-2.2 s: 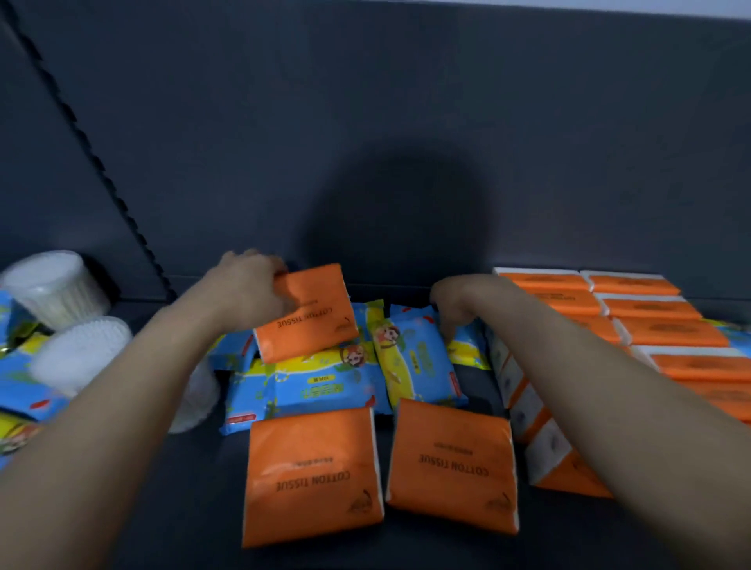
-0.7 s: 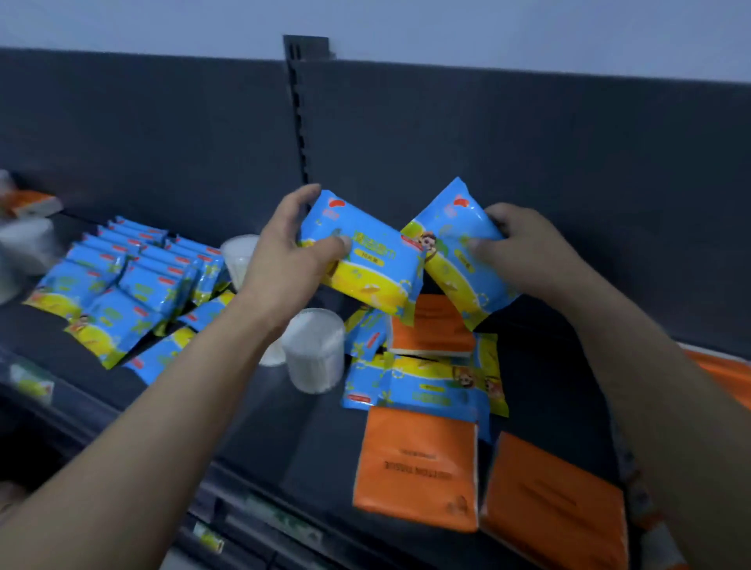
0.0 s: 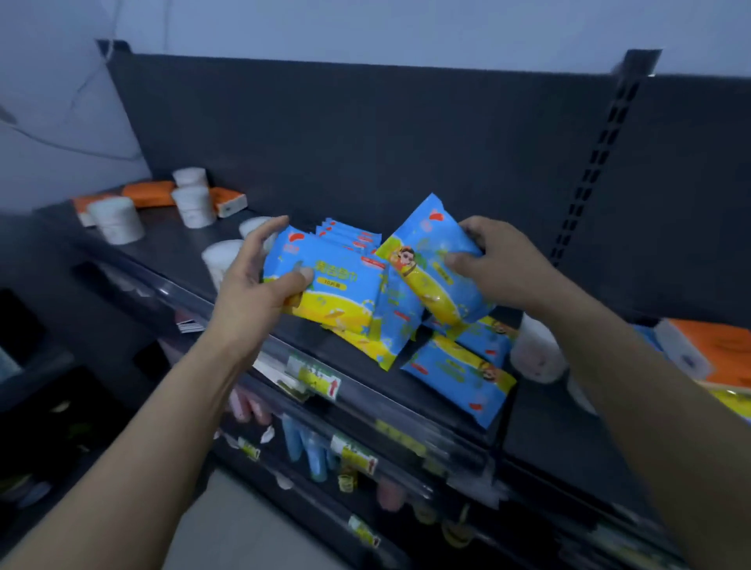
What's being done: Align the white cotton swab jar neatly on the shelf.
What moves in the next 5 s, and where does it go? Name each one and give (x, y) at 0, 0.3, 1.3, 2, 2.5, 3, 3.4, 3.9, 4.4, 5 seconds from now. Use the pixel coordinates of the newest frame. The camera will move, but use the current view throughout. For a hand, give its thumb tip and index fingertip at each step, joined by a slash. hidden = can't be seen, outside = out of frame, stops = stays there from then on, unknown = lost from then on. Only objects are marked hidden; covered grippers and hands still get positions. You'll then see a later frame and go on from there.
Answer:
blue and yellow wet wipe pack: (325, 280) (288, 287) (312, 308) (325, 281) (325, 284) (314, 294) (298, 294) stops
blue and yellow wet wipe pack: (433, 263) (382, 275) (362, 335) (364, 296) (357, 298) (358, 321) stops
blue and yellow wet wipe pack: (483, 338) (483, 338) (483, 338) (483, 338) (483, 338) (483, 338) (483, 338) (483, 338) (478, 333) (494, 278)
blue and yellow wet wipe pack: (460, 377) (460, 377) (460, 377) (460, 377) (460, 377) (460, 377) (460, 377) (460, 377) (452, 380) (474, 356)
row of blue wet wipe packs: (347, 236) (347, 236) (347, 236) (336, 239) (337, 239) (330, 240) stops
row of blue wet wipe packs: (391, 315) (391, 315) (391, 315) (404, 260) (398, 260) (392, 268) stops
left hand: (311, 273)/(292, 217) (277, 282)/(257, 234) (286, 300)/(302, 272) (306, 269)/(319, 242) (306, 277)/(322, 240) (320, 274)/(327, 246) (411, 317)/(425, 300) (494, 327)/(511, 299) (452, 345)/(480, 317) (472, 268)/(483, 267)
right hand: (442, 249)/(443, 239) (393, 254)/(385, 244) (350, 326)/(373, 301) (366, 286)/(377, 264) (359, 295)/(372, 258) (390, 291)/(406, 264) (487, 327)/(498, 302) (602, 319)/(614, 295) (462, 390)/(481, 359) (481, 368)/(500, 355)

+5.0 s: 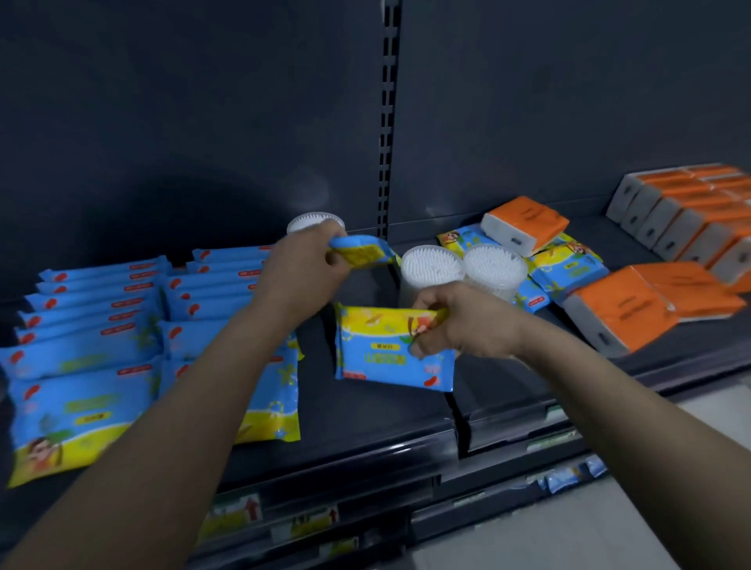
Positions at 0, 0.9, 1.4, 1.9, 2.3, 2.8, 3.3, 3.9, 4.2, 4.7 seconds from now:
blue and yellow wet wipe pack: (361, 250) (78, 373) (63, 434) (65, 448) (75, 390) (69, 392) (67, 381) (50, 383) outside (11, 360)
blue and yellow wet wipe pack: (394, 347) (250, 307) (202, 417) (211, 426) (209, 360) (214, 363) (207, 357) (203, 355) (207, 356) (227, 353)
row of blue wet wipe packs: (94, 311) (94, 311) (94, 311) (94, 311) (92, 300) (99, 300) (109, 291) (112, 282) (86, 284) (95, 286)
row of blue wet wipe packs: (217, 296) (217, 296) (217, 296) (217, 296) (220, 281) (223, 284) (224, 283) (222, 281) (222, 280) (238, 279)
white cotton swab jar: (316, 229) (316, 229) (316, 229) (316, 229) (316, 229) (316, 229) (316, 229) (316, 229) (316, 229) (317, 248)
left hand: (332, 251)/(342, 243) (66, 387)/(14, 337) (43, 425)/(67, 367) (73, 459)/(82, 359) (64, 396)/(70, 331) (73, 408)/(27, 307) (81, 381)/(28, 305) (99, 384)/(32, 300) (155, 364)/(115, 276) (221, 358)/(220, 259)
right hand: (409, 355)/(420, 332) (273, 311)/(269, 275) (182, 402)/(173, 353) (194, 430)/(194, 337) (213, 356)/(190, 295) (222, 387)/(251, 283) (217, 375)/(252, 271) (221, 370)/(264, 264) (248, 351)/(273, 267) (285, 248)/(324, 201)

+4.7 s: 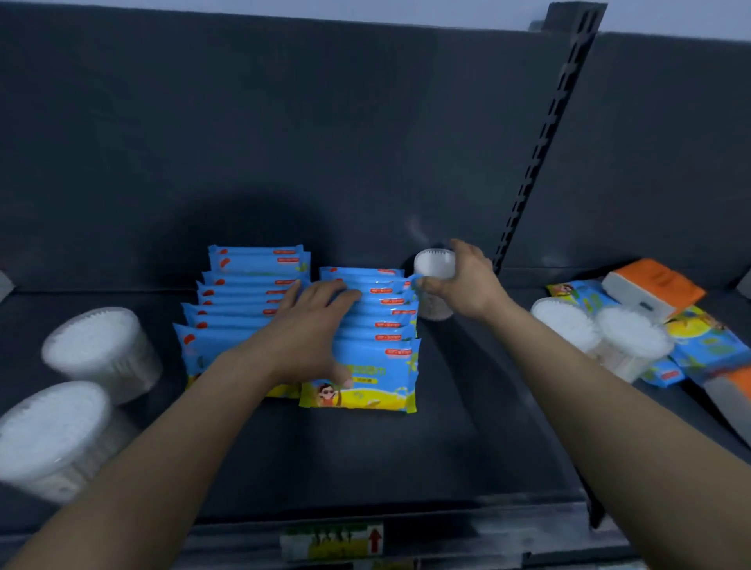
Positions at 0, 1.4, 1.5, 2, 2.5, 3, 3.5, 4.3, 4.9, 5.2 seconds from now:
blue and yellow wet wipe pack: (235, 358) (235, 358) (235, 358) (235, 358) (235, 358) (214, 409) (216, 358) (228, 358) (243, 360) (239, 370)
blue and yellow wet wipe pack: (361, 374) (368, 351) (368, 348) (372, 338) (363, 338) (358, 339) (353, 339) (357, 338) stops
row of blue wet wipe packs: (370, 303) (363, 283) stops
white cotton swab jar: (434, 282) (484, 280) stops
left hand: (352, 377)/(361, 283) (359, 358)/(358, 267) (360, 353)/(356, 265) (356, 347)/(360, 266) (334, 352)/(333, 264) (246, 404)/(261, 291) (255, 363)/(246, 288) (222, 366)/(241, 288) (253, 378)/(243, 294) (250, 384)/(239, 291)
right hand: (415, 279)/(452, 240) (385, 248)/(380, 258) (381, 240)/(376, 255) (379, 245)/(388, 258) (386, 341)/(376, 265) (375, 341)/(369, 265) (365, 340)/(355, 265) (377, 351)/(377, 263) (373, 353)/(379, 262) (370, 340)/(396, 252)

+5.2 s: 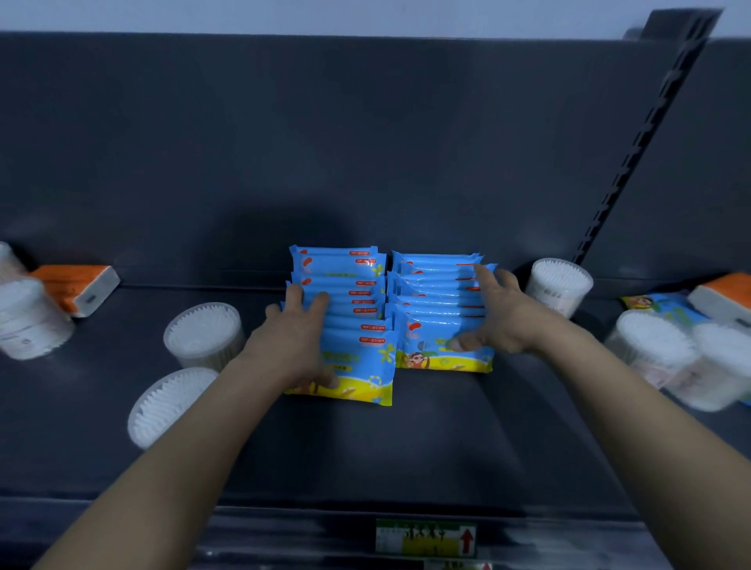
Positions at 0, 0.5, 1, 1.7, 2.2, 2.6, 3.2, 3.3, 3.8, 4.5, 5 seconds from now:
blue and yellow wet wipe pack: (343, 365) (348, 392) (348, 392) (348, 392) (348, 392) (348, 392) (348, 392) (348, 392) (332, 396) (312, 357) (313, 356)
left hand: (338, 380)/(326, 291) (426, 361)/(413, 258) (430, 346)/(414, 251) (375, 335)/(358, 262) (430, 343)/(406, 269) (425, 342)/(412, 275) (410, 329)/(398, 260) (392, 338)/(380, 268) (333, 404)/(335, 302) (310, 376)/(312, 290) (304, 377)/(299, 270)
right hand: (451, 345)/(475, 259) (467, 263)/(471, 273) (467, 268)/(466, 280) (421, 264)/(424, 248) (434, 305)/(491, 268) (460, 343)/(475, 298) (459, 329)/(481, 278) (449, 304)/(471, 258) (359, 316)/(362, 263) (342, 356)/(345, 270) (340, 354)/(349, 294)

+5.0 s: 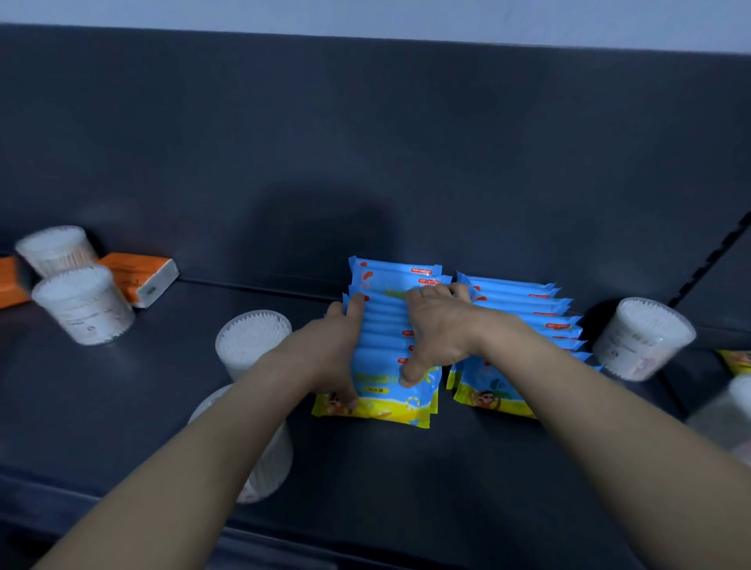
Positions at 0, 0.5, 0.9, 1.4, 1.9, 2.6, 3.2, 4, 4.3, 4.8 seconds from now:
blue and yellow wet wipe pack: (378, 387) (381, 381) (382, 391) (382, 395) (381, 398) (382, 402) (390, 363) (404, 364) stops
row of blue wet wipe packs: (392, 304) (395, 305) (399, 308) (400, 317) (400, 324) (401, 325) (406, 303) (413, 301) stops
left hand: (356, 401)/(360, 285) (358, 388)/(363, 287) (366, 396)/(373, 281) (358, 396)/(377, 267) (360, 401)/(377, 283) (371, 406)/(371, 279) (379, 363)/(378, 273) (401, 371)/(387, 268) (398, 363)/(370, 266) (403, 363)/(366, 269)
right hand: (398, 382)/(409, 316) (391, 306)/(400, 258) (377, 296)/(402, 281) (400, 272)/(408, 289) (391, 294)/(397, 304) (376, 298)/(393, 310) (388, 260)/(402, 270) (461, 267)/(456, 264) (529, 285)/(537, 283) (544, 297)/(546, 310)

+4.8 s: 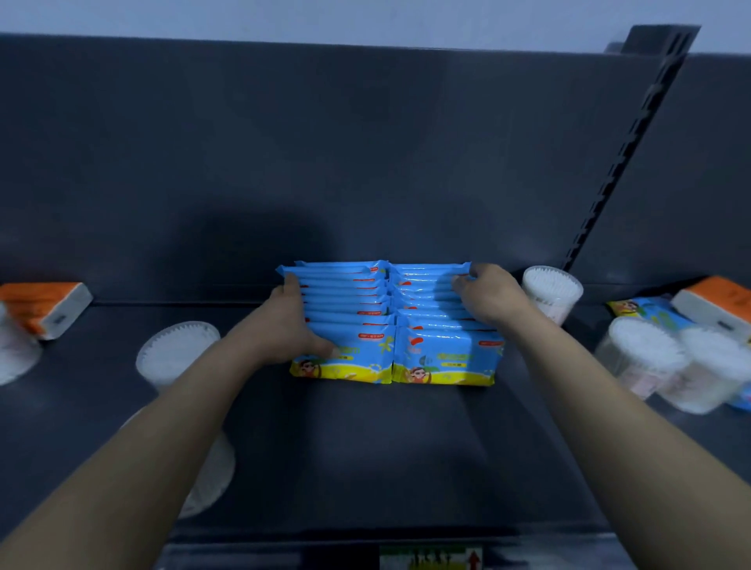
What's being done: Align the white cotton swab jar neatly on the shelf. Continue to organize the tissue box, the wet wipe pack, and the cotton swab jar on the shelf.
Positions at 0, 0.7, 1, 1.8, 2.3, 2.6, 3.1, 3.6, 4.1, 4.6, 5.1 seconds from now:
orange tissue pack: hidden hidden hidden outside outside outside outside outside outside outside (560, 386)
orange tissue pack: (47, 308) (47, 308) (47, 308) (47, 308) (47, 308) (47, 308) (29, 302) (43, 321) (1, 268) (165, 251) (720, 415)
left hand: (338, 352)/(293, 267) (278, 293)/(275, 264) (290, 291)/(300, 274) (177, 309)/(197, 270) outside outside outside outside outside outside (588, 374)/(553, 325)
right hand: (458, 274)/(462, 285) (466, 272)/(471, 277) (465, 277)/(464, 283) (316, 279)/(310, 243) (21, 295)/(35, 248) outside (15, 299)/(42, 299) outside/(49, 297) outside (121, 235)/(162, 231) (726, 390)/outside

